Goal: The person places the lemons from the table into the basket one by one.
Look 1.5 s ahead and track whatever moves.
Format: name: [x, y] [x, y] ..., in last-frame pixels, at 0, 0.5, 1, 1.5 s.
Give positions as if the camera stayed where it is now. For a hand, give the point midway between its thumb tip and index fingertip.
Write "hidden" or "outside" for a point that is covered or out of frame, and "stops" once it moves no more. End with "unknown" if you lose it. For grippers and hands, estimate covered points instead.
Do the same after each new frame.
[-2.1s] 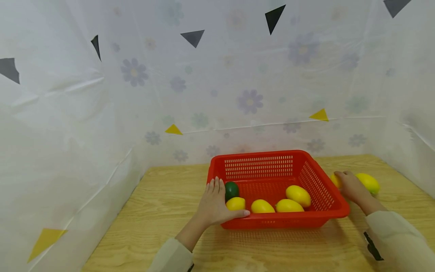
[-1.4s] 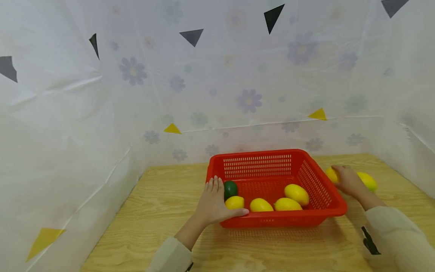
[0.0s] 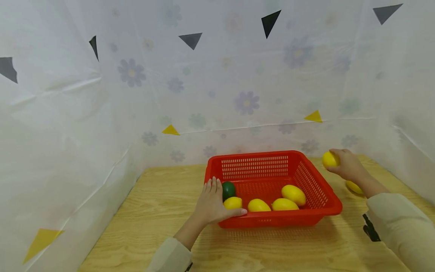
yellow lemon: [331, 159] [328, 155] [318, 155] hidden
right hand: [331, 159] [328, 155] [317, 154] unknown

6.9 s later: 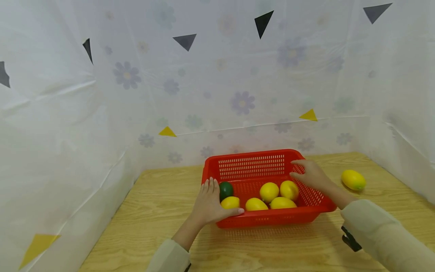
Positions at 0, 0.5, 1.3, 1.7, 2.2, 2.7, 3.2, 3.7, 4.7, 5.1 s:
right hand: [292, 168] [301, 166] [318, 166] [324, 166] [331, 167] [339, 169] [342, 171] [344, 173] [352, 176] [353, 176]

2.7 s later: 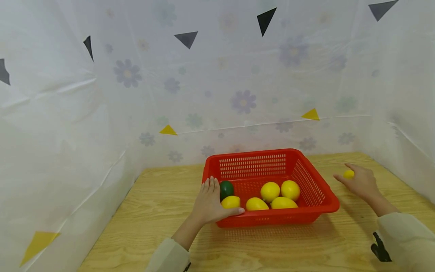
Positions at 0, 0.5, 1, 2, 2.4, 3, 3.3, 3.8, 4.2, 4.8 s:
yellow lemon with a green tip: [351, 175] [351, 175] [351, 175] [350, 176] [349, 176] [348, 177] [346, 177] [346, 172] [347, 170] [343, 163]
right hand: [341, 169] [343, 171] [346, 173] [354, 177] [355, 177] [355, 178] [352, 177] [351, 173] [350, 171] [345, 163]

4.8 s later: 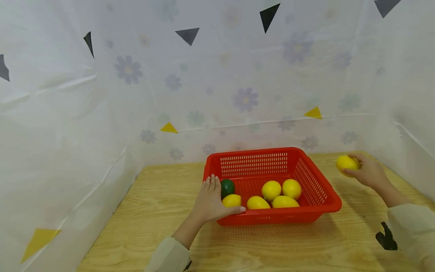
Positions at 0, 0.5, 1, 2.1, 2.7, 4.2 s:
yellow lemon with a green tip: [347, 164] [342, 159] [334, 157] [315, 157] [307, 156] [283, 163]
right hand: [348, 162] [342, 157] [334, 154] [316, 155] [307, 155] [283, 161]

